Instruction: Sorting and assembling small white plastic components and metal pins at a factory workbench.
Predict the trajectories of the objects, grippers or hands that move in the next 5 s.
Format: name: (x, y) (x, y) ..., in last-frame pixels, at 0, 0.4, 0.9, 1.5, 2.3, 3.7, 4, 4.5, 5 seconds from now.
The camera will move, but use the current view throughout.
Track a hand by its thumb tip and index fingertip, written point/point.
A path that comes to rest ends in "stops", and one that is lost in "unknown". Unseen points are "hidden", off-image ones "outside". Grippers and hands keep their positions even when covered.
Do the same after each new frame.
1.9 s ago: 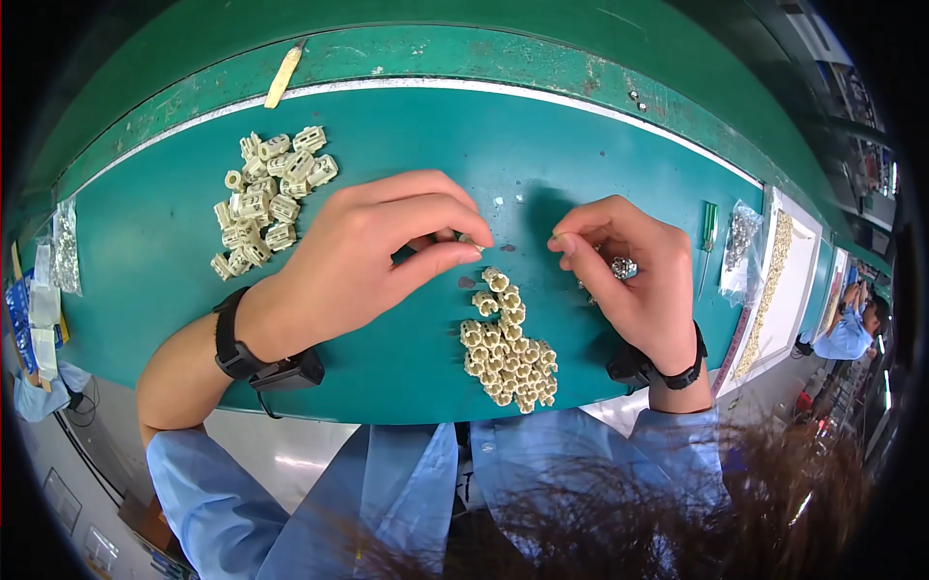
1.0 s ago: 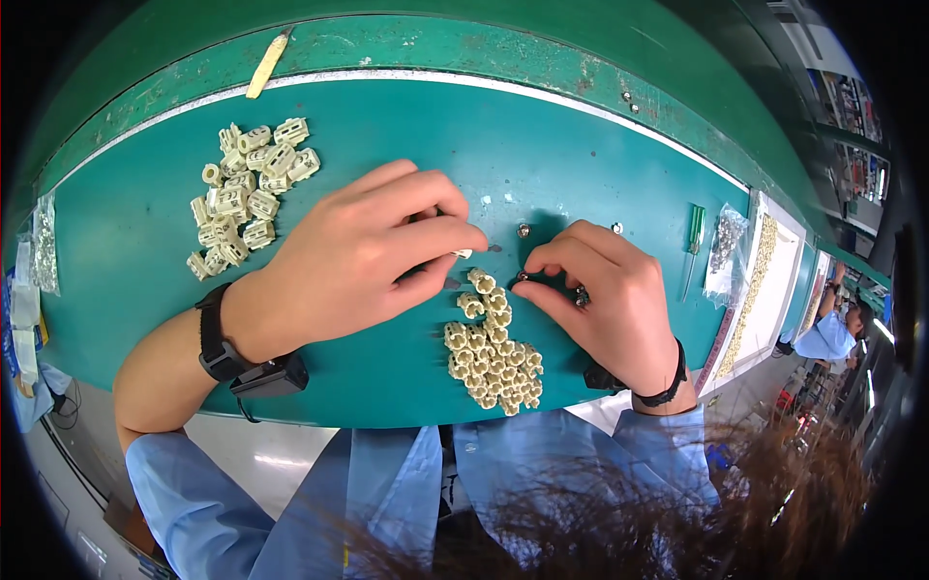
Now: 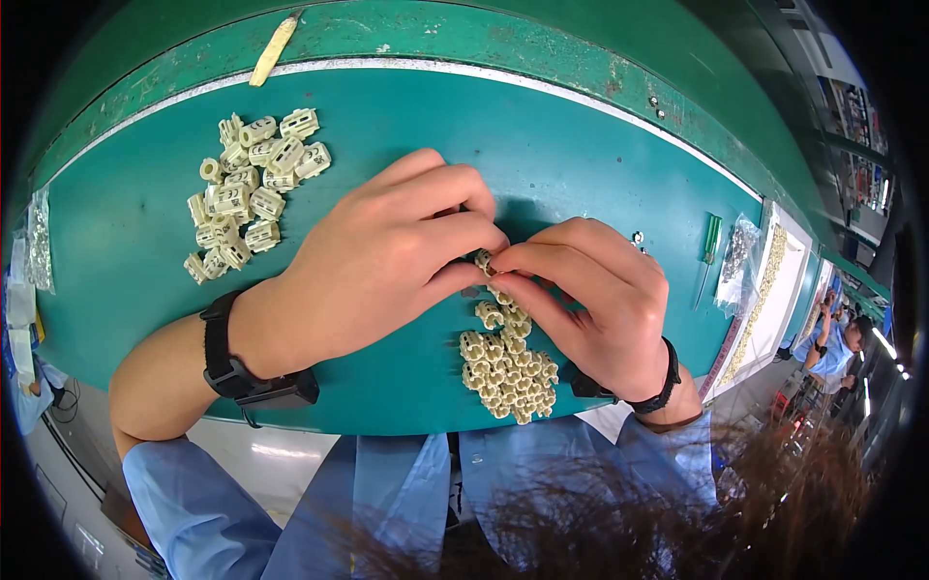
cream plastic socket: (485, 262) (490, 265) (503, 293) stops
cream plastic socket: hidden hidden hidden (412, 127) (594, 271) (537, 247) (545, 273) (561, 328) (541, 344)
small metal contact pin: hidden hidden hidden (658, 271) (622, 266) hidden hidden hidden hidden
left hand: (465, 273)/(485, 251) (470, 274)/(491, 247) (510, 327)/(561, 309) (431, 193)/(459, 132) (567, 276)/(602, 254) (508, 252)/(542, 232) (518, 279)/(554, 260) (532, 337)/(563, 325) (517, 351)/(542, 343)
right hand: (501, 279)/(504, 262) (522, 270)/(526, 249) (615, 269)/(626, 249) (662, 286)/(678, 269) (633, 276)/(644, 263) (571, 283)/(575, 268) (608, 334)/(611, 324) (622, 418)/(631, 404) (600, 457)/(605, 460)

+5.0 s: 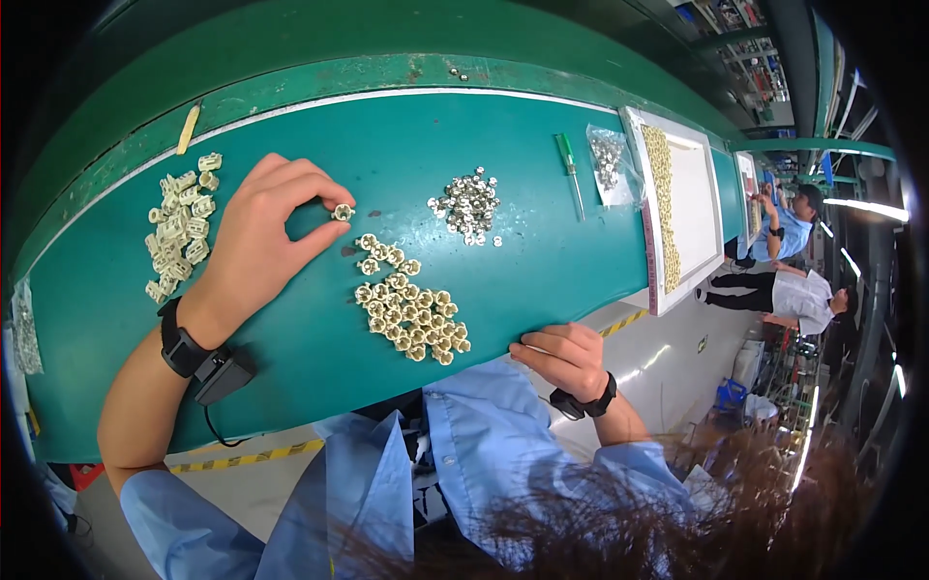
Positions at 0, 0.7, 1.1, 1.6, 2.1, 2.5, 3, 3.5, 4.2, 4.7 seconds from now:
cream plastic socket: (343, 212) (303, 210) (310, 196) (315, 199) (304, 203) (308, 197) (318, 187) (347, 157) (351, 136) (342, 146)
small metal contact pin: hidden (332, 197) (338, 185) (332, 190) (308, 202) (312, 197) hidden hidden (375, 138) (366, 144)
left hand: (332, 226)/(339, 207) (290, 226)/(292, 203) (297, 214)/(304, 188) (300, 215)/(307, 190) (297, 218)/(297, 196) (299, 214)/(299, 190) (303, 204)/(307, 178) (332, 176)/(355, 143) (332, 156)/(359, 129) (333, 160)/(348, 132)
right hand: (515, 358)/(514, 352) (341, 187)/(333, 172) (344, 192)/(341, 171) (339, 193)/(331, 179) (314, 206)/(304, 191) (319, 196)/(310, 184) (339, 172)/(334, 160) (385, 135)/(381, 125) (405, 142)/(401, 132) (374, 148)/(370, 133)

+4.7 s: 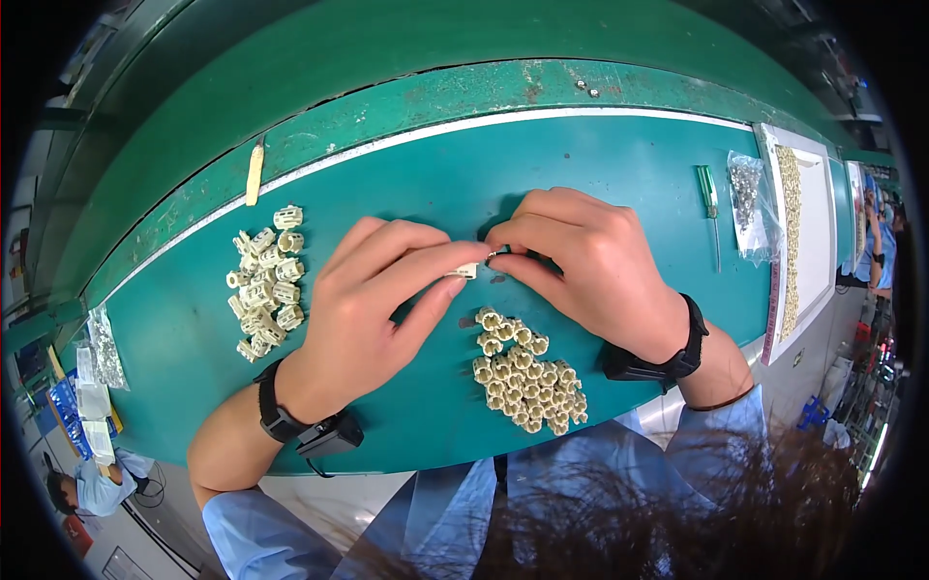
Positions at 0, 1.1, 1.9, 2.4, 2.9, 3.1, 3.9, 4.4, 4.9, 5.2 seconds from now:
cream plastic socket: (463, 270) (460, 289) (467, 293) (468, 288) (467, 289) (464, 288) (477, 290) (476, 291) (486, 292) (476, 287)
small metal contact pin: (492, 255) (474, 257) (425, 298) (427, 288) hidden hidden hidden hidden hidden hidden
handful of cream plastic sockets: (552, 397) (552, 397) (552, 397) (552, 397) (552, 397) (552, 397) (545, 404) (561, 419) (569, 414) (600, 405)
left hand: (451, 283)/(470, 256) (429, 302)/(435, 278) (421, 306)/(415, 285) (418, 300)/(411, 274) (425, 287)/(427, 254) (446, 325)/(466, 301) (452, 452)/(485, 439) (436, 469)/(467, 454) (445, 470)/(477, 459) (447, 469)/(479, 458)
right hand: (503, 257)/(497, 242) (485, 264)/(481, 247) (438, 309)/(432, 289) (440, 298)/(433, 277) (461, 266)/(456, 236) (540, 320)/(537, 263) (515, 507)/(557, 484) (521, 512)/(543, 501) (540, 502)/(553, 493) (581, 483)/(600, 470)

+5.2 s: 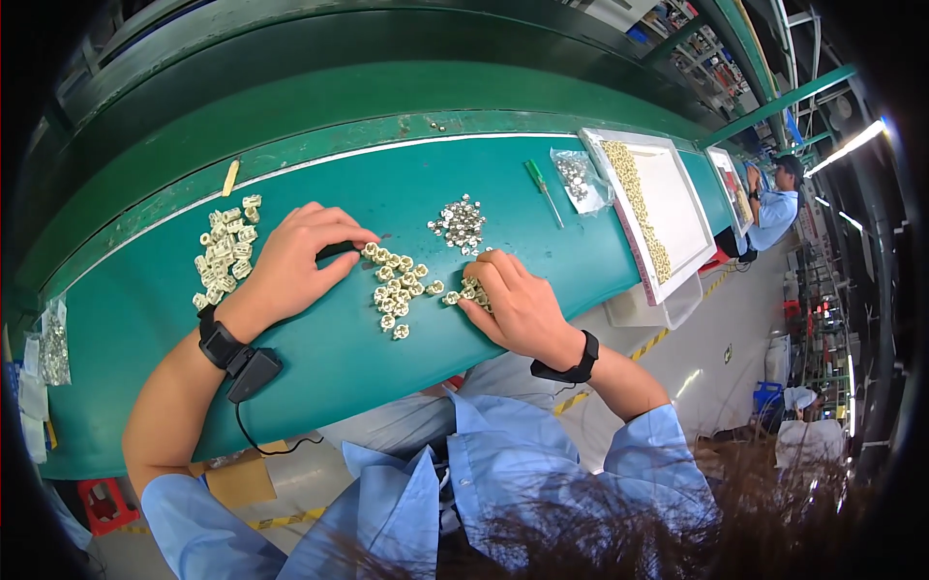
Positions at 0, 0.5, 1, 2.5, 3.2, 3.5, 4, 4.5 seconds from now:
handful of cream plastic sockets: (473, 293) (522, 272) (549, 261) (702, 217) (704, 224) stops
left hand: (348, 260)/(368, 244) (388, 246)/(407, 228) (433, 231)/(450, 212) (511, 206)/(519, 199) (519, 210)/(518, 204) (513, 212)/(518, 205) (510, 209)/(514, 203) (518, 209)/(521, 203)
right hand: (461, 304)/(466, 275) (523, 279)/(531, 253) (564, 268)/(572, 243) (701, 217)/(702, 212) (716, 240)/(718, 235) stops

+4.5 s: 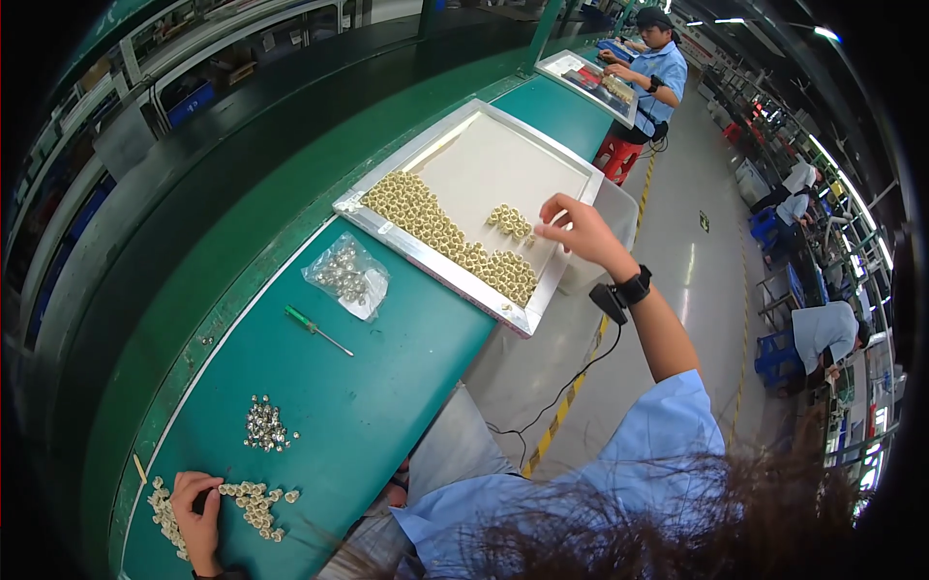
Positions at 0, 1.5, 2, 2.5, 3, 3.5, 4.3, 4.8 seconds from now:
handful of cream plastic sockets: (257, 497) (257, 497) (253, 514) (269, 530) (272, 534) (380, 423) (510, 229) (522, 245)
left hand: (216, 495)/(216, 486) (193, 532)/(194, 522) outside outside outside (205, 565)/(206, 556) (206, 505)/(214, 499) (208, 508)/(215, 504)
right hand: (533, 236)/(540, 225) (383, 388)/(352, 349) outside outside outside (353, 500)/(343, 464) (500, 237)/(509, 221) (506, 232)/(497, 229)

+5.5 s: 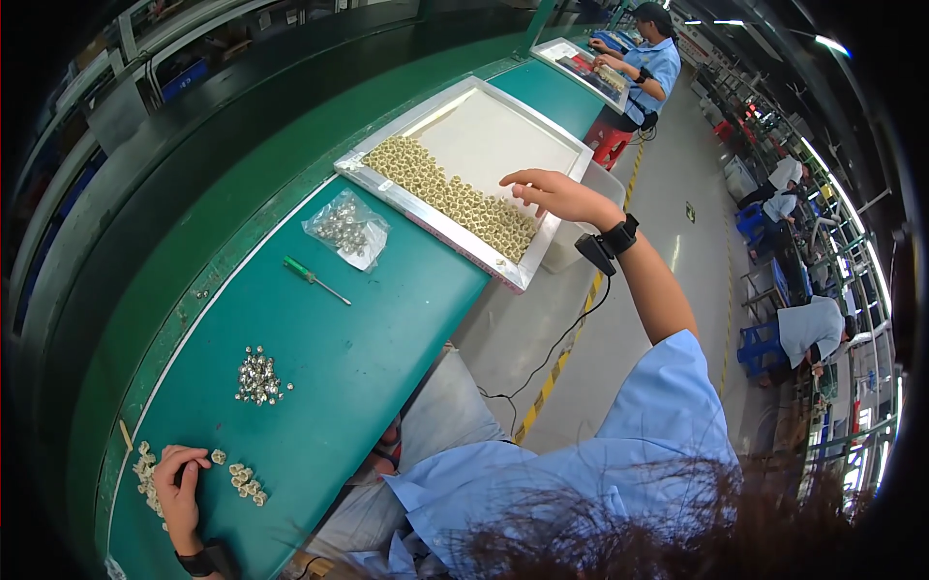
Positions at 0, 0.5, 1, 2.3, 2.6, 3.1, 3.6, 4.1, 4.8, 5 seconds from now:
handful of cream plastic sockets: (248, 484) (248, 484) (238, 497) (470, 141) (450, 151) (447, 158) (438, 159) hidden hidden hidden
left hand: (194, 464)/(203, 457) (166, 470)/(172, 455) (151, 547)/(152, 536) (161, 471)/(171, 466) (156, 441)/(165, 440) (160, 438)/(168, 438) (159, 446)/(168, 445) (166, 449)/(176, 448) (164, 438)/(173, 439) (165, 440)/(174, 442)
right hand: (509, 190)/(497, 188) (502, 233)/(489, 198) outside/(164, 550) (457, 138)/(464, 128) (439, 148)/(447, 138) (440, 140)/(436, 147) (444, 141)/(435, 150) (464, 162)/(463, 157) (476, 158)/(461, 146) (472, 160)/(462, 152)

